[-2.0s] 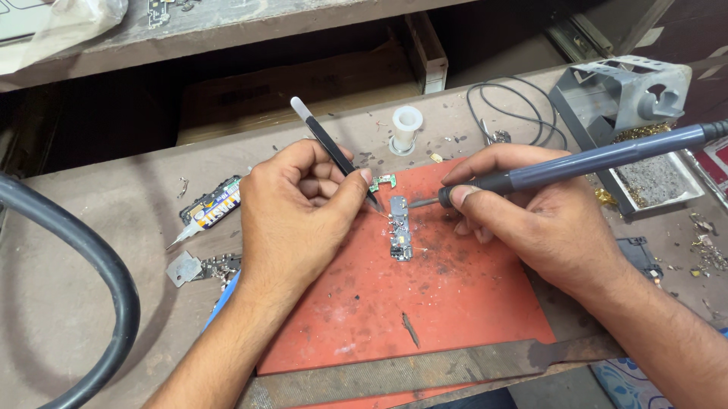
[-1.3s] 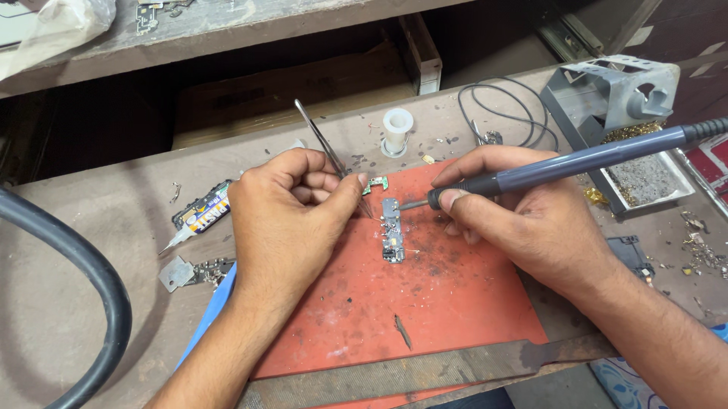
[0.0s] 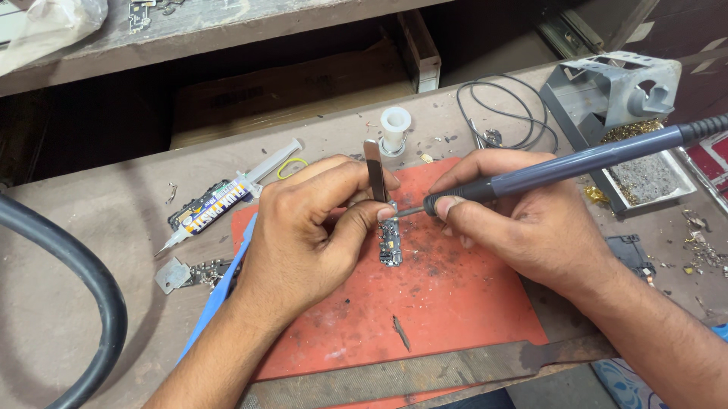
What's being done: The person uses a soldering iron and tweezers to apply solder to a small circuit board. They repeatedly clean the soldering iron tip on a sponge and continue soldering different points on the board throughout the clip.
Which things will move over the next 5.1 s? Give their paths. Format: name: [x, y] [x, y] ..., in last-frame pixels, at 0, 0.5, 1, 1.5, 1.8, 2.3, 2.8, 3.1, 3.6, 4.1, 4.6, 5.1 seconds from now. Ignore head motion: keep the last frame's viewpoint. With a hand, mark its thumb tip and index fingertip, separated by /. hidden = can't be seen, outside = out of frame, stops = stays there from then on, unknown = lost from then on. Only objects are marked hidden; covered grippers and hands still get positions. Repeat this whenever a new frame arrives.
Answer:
blue soldering iron: [552, 170] [555, 160] [598, 126] outside outside outside outside outside outside outside outside outside
black and silver tweezers: [377, 178] [373, 171] [344, 146] [360, 111] [486, 112] [573, 67] [605, 64] [614, 65] [635, 64] [642, 66] stops
small narrow gray circuit board: [390, 235] [391, 237] [411, 220] stops
left hand: [385, 204]/[387, 184] [382, 203]/[383, 177] [364, 178]/[358, 147] [385, 147]/[384, 118] [464, 145]/[470, 141] [578, 87]/[571, 60] [612, 78]/[607, 62] [620, 79]/[618, 61] [640, 76]/[636, 59] [647, 75]/[644, 60] stops
right hand: [443, 208]/[440, 201] [453, 192]/[447, 199] [515, 133]/[495, 153] [682, 116]/[644, 83] outside/[727, 136] [653, 130]/[654, 124] [681, 128]/[690, 113] [691, 124]/[697, 120] [704, 134]/[705, 122] [702, 135]/[709, 123] [711, 123]/[721, 111] [722, 129]/[722, 121]

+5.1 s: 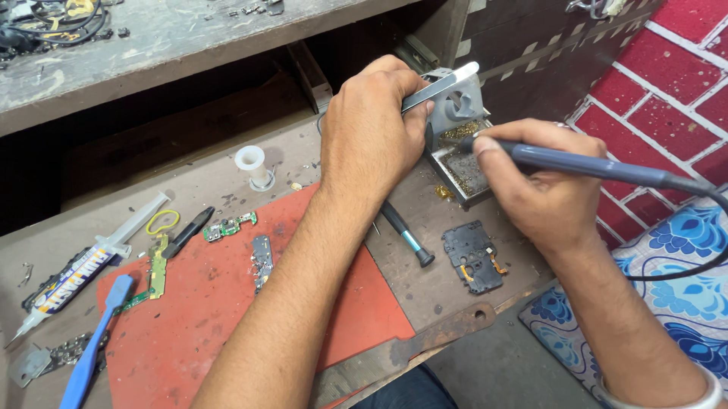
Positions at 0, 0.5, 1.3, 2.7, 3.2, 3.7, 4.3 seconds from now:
blue soldering iron: [555, 159] [533, 161] [551, 162] [507, 154] [490, 151] [438, 176] [444, 180]
black and silver tweezers: [422, 95] [423, 95] [421, 96] [235, 141] [224, 158] [222, 190] [228, 197]
white plastic solder spool: [255, 167] [255, 167] [255, 167] [258, 172] [233, 164] [247, 184] [265, 188]
left hand: [426, 102]/[423, 93] [424, 100]/[425, 93] [424, 102]/[426, 91] [273, 167]/[253, 135] [248, 173]/[241, 160] [265, 202]/[264, 182] [273, 208]/[263, 213]
right hand: [485, 140]/[486, 133] [481, 138]/[485, 132] [481, 138]/[481, 134] [446, 131]/[423, 138] [427, 138]/[406, 131] [389, 172]/[378, 168] [393, 180]/[379, 175]

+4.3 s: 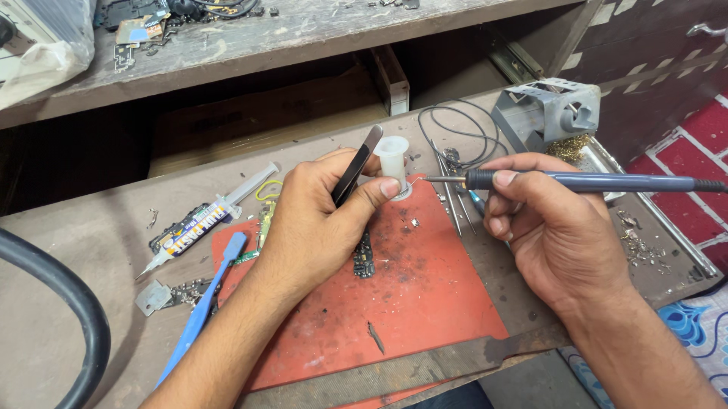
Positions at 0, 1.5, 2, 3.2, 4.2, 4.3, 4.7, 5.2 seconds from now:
blue soldering iron: [569, 182] [570, 184] [567, 184] [583, 191] [521, 232] [521, 234] [517, 234] [505, 246]
black and silver tweezers: [353, 170] [358, 172] [357, 172] [282, 113] [309, 188] [309, 189] [315, 190] [307, 191]
white plastic solder spool: [394, 166] [396, 169] [394, 169] [365, 148] stops
left hand: [394, 186]/[379, 190] [394, 186]/[378, 194] [393, 187]/[377, 194] [300, 140]/[312, 128] [334, 210]/[321, 203] [334, 210]/[323, 202] [340, 212]/[326, 214] [334, 210]/[324, 206]
right hand: [511, 176]/[494, 170] [509, 178]/[493, 173] [509, 179]/[492, 173] [512, 183]/[493, 169] [451, 234]/[434, 220] [448, 236]/[433, 222] [442, 236]/[428, 224] [427, 240]/[412, 226]

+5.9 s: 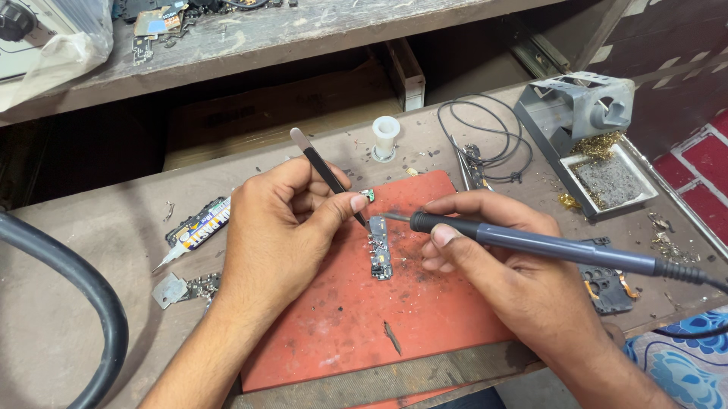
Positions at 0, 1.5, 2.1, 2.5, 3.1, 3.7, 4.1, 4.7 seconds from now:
blue soldering iron: [523, 240] [451, 256] [452, 256] [452, 257] [451, 259] [452, 260] [450, 261] [550, 227]
black and silver tweezers: [330, 178] [349, 184] [345, 179] [339, 178] [345, 182] [356, 187] [358, 185] [363, 186]
left hand: [356, 199]/[343, 196] [374, 209]/[351, 213] [371, 204]/[357, 198] [364, 199]/[355, 191] [369, 201]/[359, 200] [380, 210]/[366, 204] [382, 208]/[370, 202] [385, 212]/[364, 211]
right hand: [446, 235]/[429, 216] [385, 280]/[403, 198] [388, 283]/[403, 200] [386, 282]/[402, 202] [388, 284]/[401, 203] [387, 283]/[401, 202] [385, 285]/[400, 202] [506, 191]/[461, 182]

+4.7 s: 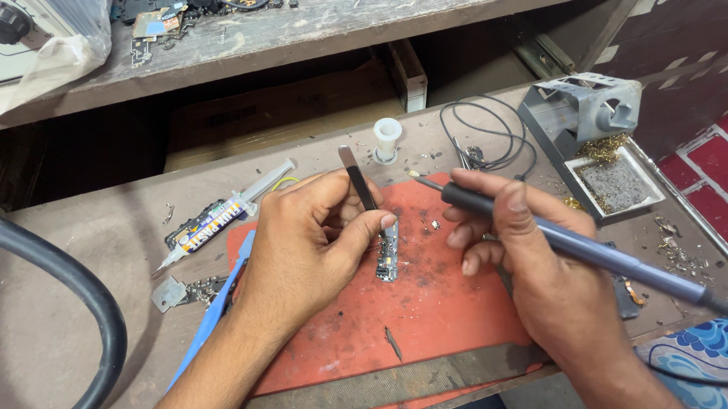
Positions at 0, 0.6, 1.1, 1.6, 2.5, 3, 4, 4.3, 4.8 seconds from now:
blue soldering iron: [552, 233] [540, 255] [539, 255] [538, 256] [537, 257] [538, 258] [538, 253] stops
left hand: [385, 217]/[364, 216] [386, 216]/[354, 224] [387, 216]/[353, 225] [386, 217]/[357, 223] [386, 217]/[357, 223] [388, 218]/[360, 223] [386, 215]/[353, 224] stops
right hand: [507, 196]/[461, 186] [440, 255]/[432, 241] [446, 258]/[441, 247] [440, 257]/[435, 246] [439, 257]/[434, 246] [440, 257]/[435, 246] [444, 259]/[436, 243] [444, 254]/[437, 248] [453, 253]/[445, 245]

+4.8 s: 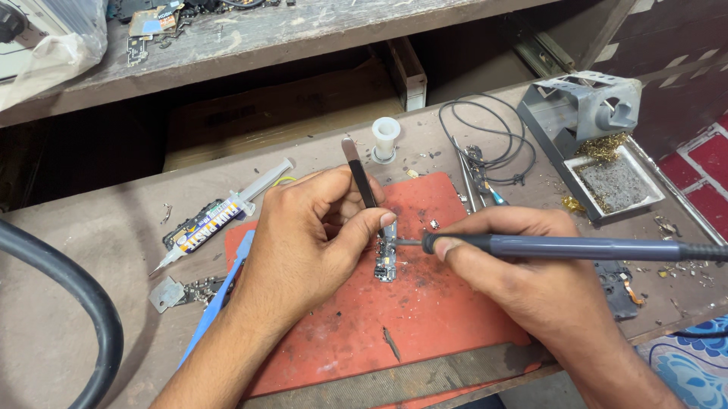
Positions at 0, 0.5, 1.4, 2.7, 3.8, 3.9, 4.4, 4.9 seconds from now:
left hand: [385, 213]/[348, 225] [386, 214]/[362, 214] [387, 214]/[357, 218] [386, 216]/[359, 218] [387, 212]/[363, 215] stops

